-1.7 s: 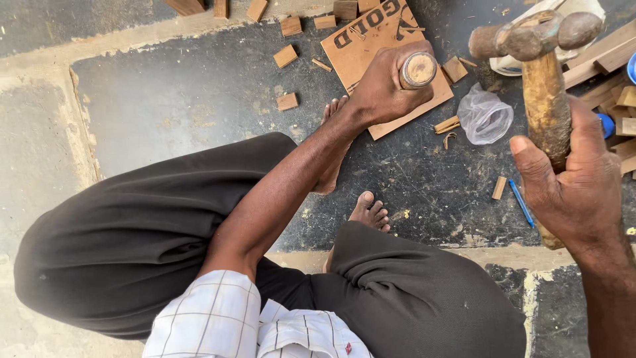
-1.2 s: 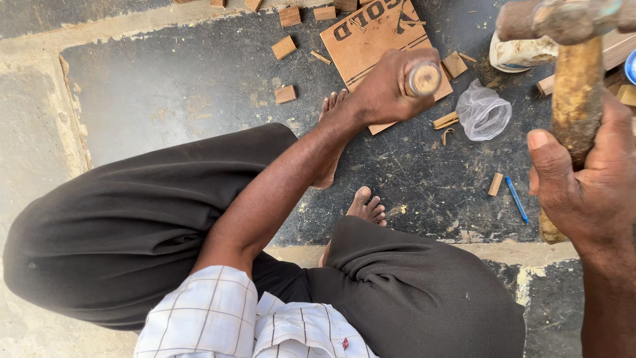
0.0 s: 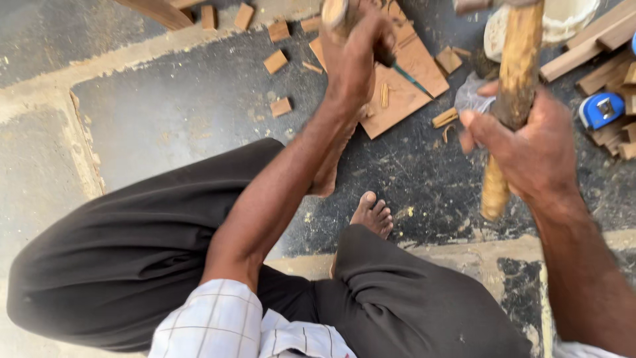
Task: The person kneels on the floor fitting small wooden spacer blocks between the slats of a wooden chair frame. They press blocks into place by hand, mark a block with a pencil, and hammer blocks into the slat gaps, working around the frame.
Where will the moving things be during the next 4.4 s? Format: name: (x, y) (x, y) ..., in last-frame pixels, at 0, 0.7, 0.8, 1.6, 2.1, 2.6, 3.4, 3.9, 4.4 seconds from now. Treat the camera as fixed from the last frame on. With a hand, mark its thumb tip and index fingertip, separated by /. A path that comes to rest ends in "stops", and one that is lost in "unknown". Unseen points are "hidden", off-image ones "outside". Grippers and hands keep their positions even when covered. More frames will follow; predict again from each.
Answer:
wooden-handled hammer: (517, 80) (467, 214) (471, 219) hidden hidden hidden (499, 120) stops
chisel with teal blade: (378, 52) (439, 197) (439, 197) (439, 197) (439, 197) (439, 197) hidden hidden hidden
thin wooden spacer strip: (369, 110) (367, 109) (374, 94) outside outside outside outside outside outside
left hand: (392, 23)/(389, 34) (352, 119)/(370, 96) (361, 124)/(374, 109) outside outside outside outside outside outside
right hand: (467, 118)/(485, 97) (444, 233)/(457, 236) (449, 244)/(475, 243) outside outside outside outside outside outside

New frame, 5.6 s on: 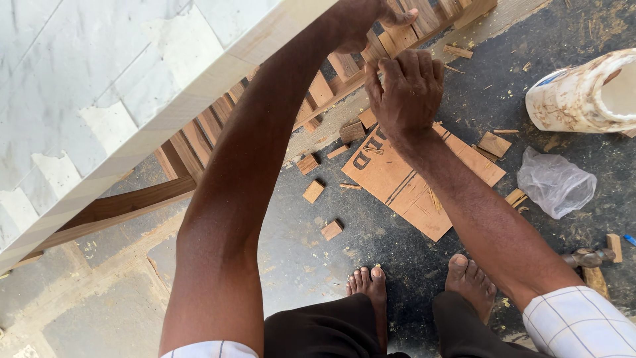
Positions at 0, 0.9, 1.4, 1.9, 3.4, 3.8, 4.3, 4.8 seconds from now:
thin wooden spacer strip: (371, 58) (423, 45) (441, 25) (449, 33) (383, 60) (397, 58) (391, 50) (391, 50)
left hand: (370, 47)/(406, 16) (376, 36)/(400, 20) (394, 32)/(403, 25) (378, 35)/(406, 17) (381, 42)/(400, 19) (381, 48)/(401, 17) (394, 28)/outside (379, 79)/(371, 19)
right hand: (366, 65)/(382, 65) (435, 62)/(432, 51) (456, 37)/(451, 29) (452, 47)/(450, 48) (392, 66)/(392, 72) (392, 56)/(399, 52) (393, 35)/(404, 25) (385, 41)/(401, 31)

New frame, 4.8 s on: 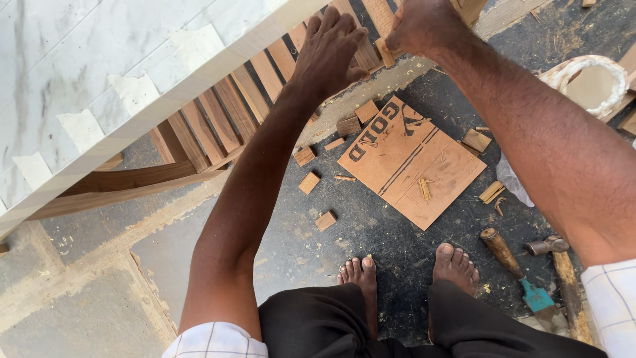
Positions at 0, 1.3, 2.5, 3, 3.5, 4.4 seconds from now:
thin wooden spacer strip: (385, 54) (366, 77) (364, 59) (361, 63) stops
left hand: (374, 79)/(368, 24) (368, 42)/(359, 41) outside/(333, 1) outside unknown
right hand: (380, 45)/(394, 37) (374, 88)/(379, 87) (365, 55)/(391, 31) (361, 58)/(390, 32) (360, 58)/(389, 31) (355, 60)/(383, 35)

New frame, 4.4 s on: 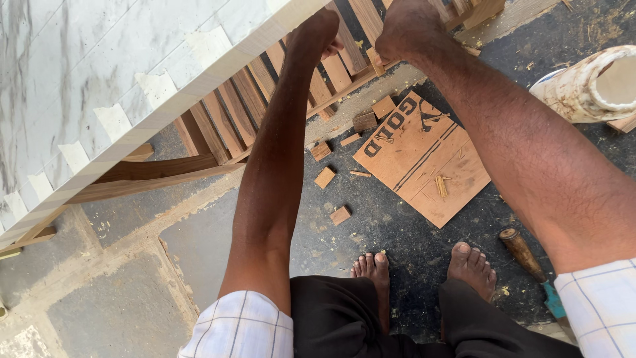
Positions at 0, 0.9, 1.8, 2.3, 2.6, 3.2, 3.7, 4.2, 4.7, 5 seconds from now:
thin wooden spacer strip: (376, 61) (374, 63) (374, 61) (377, 58) (382, 53) (369, 75) (364, 70) (358, 68) (364, 64) (361, 61)
darker wooden slat: (350, 50) (350, 50) (350, 50) (350, 50) (345, 62) (336, 67) (333, 65) (331, 68) (319, 72) (305, 70)
left hand: (334, 10)/(339, 34) (343, 39)/(348, 52) (342, 47)/(348, 60) (362, 27)/(364, 29) (357, 26)/(361, 30) (361, 31)/(366, 30) (371, 52)/(372, 31) (371, 49)/(370, 32) (371, 35)/(369, 26) (369, 39)/(369, 27)
right hand: (372, 55)/(402, 29) (372, 57)/(395, 39) (376, 51)/(395, 35) (380, 51)/(400, 33) (386, 66)/(399, 54) (373, 88)/(382, 85) (366, 86)/(373, 79) (349, 103)/(340, 83) (367, 90)/(360, 71) (365, 88)/(361, 74)

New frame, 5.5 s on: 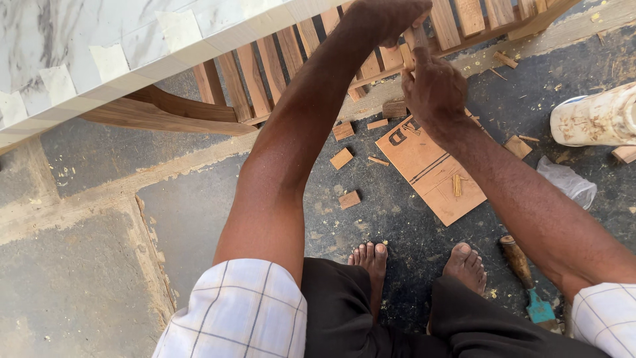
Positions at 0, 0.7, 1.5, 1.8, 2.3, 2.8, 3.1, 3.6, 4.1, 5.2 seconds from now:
thin wooden spacer strip: (406, 57) (378, 76) (380, 67) (382, 67) (379, 66) (380, 66) (381, 64) (386, 86) (366, 80) (363, 74)
darker wooden slat: (416, 38) (402, 26) stops
light wooden slat: (391, 57) (391, 55) (393, 51) (389, 48) (379, 37) stops
light wooden slat: hidden (364, 72) (364, 72) (364, 72) (364, 72) (364, 72) (356, 20) (369, 60) stops
left hand: (403, 43)/(423, 14) (410, 36)/(423, 14) (414, 39)/(431, 16) (418, 34)/(430, 14) (360, 73)/(360, 45) (365, 84)/(364, 59) (368, 61)/(366, 59) (359, 59)/(367, 51) (371, 58)/(361, 47) (371, 59)/(364, 48)
right hand: (405, 71)/(414, 56) (381, 94)/(384, 79) (381, 84)/(386, 66) (392, 76)/(387, 66) (388, 73)/(387, 70) (389, 72)/(389, 70) (385, 76)/(388, 65) (389, 104)/(388, 79) (365, 96)/(369, 81) (360, 92)/(369, 78)

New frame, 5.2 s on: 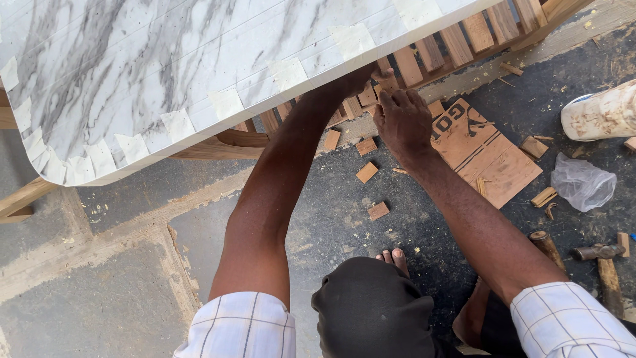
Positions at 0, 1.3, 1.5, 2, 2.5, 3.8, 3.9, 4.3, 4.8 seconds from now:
thin wooden spacer strip: (379, 92) (380, 98) (362, 102) (358, 101) (358, 100) (360, 93) (360, 93) (361, 95) (358, 114)
light wooden slat: (387, 77) (387, 79) (386, 78) (387, 79) (386, 78) (381, 59) stops
left hand: (384, 77)/(375, 68) (384, 78)/(376, 68) (386, 75)/(371, 69) (380, 80)/(375, 69) (374, 78)/(372, 62) (346, 110)/(343, 91) (347, 113)/(345, 93) (339, 102)/(346, 101) (332, 95)/(345, 92)
right hand: (377, 108)/(385, 94) (375, 109)/(378, 97) (361, 113)/(365, 103) (357, 114)/(362, 104) (361, 122)/(364, 102) (372, 112)/(364, 101) (372, 113)/(365, 102) (368, 111)/(364, 94) (357, 121)/(362, 112)

